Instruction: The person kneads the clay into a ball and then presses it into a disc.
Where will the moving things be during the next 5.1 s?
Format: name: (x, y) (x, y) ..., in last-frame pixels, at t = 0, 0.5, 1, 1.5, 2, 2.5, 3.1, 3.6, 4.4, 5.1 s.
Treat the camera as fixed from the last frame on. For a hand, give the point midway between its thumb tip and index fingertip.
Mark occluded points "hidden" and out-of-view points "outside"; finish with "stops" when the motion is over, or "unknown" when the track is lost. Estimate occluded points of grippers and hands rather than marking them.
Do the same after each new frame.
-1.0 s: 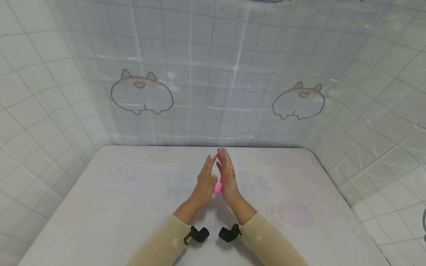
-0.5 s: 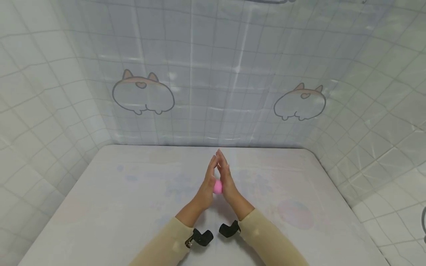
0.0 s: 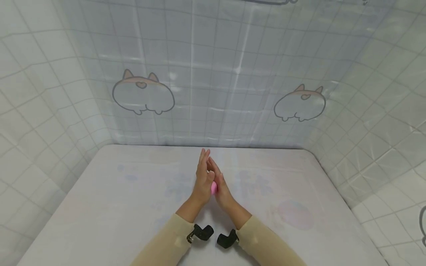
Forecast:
pink clay ball: (214, 188) (217, 187) (221, 186) (215, 188) (213, 190) (213, 192) (221, 183) (238, 179) (259, 178) hidden
left hand: (205, 161) (207, 164) (212, 168) (204, 163) (201, 163) (199, 162) (198, 161) (183, 162) (164, 165) (169, 176)
right hand: (209, 164) (218, 159) (220, 154) (211, 162) (208, 166) (206, 168) (217, 162) (234, 158) (245, 163) (228, 175)

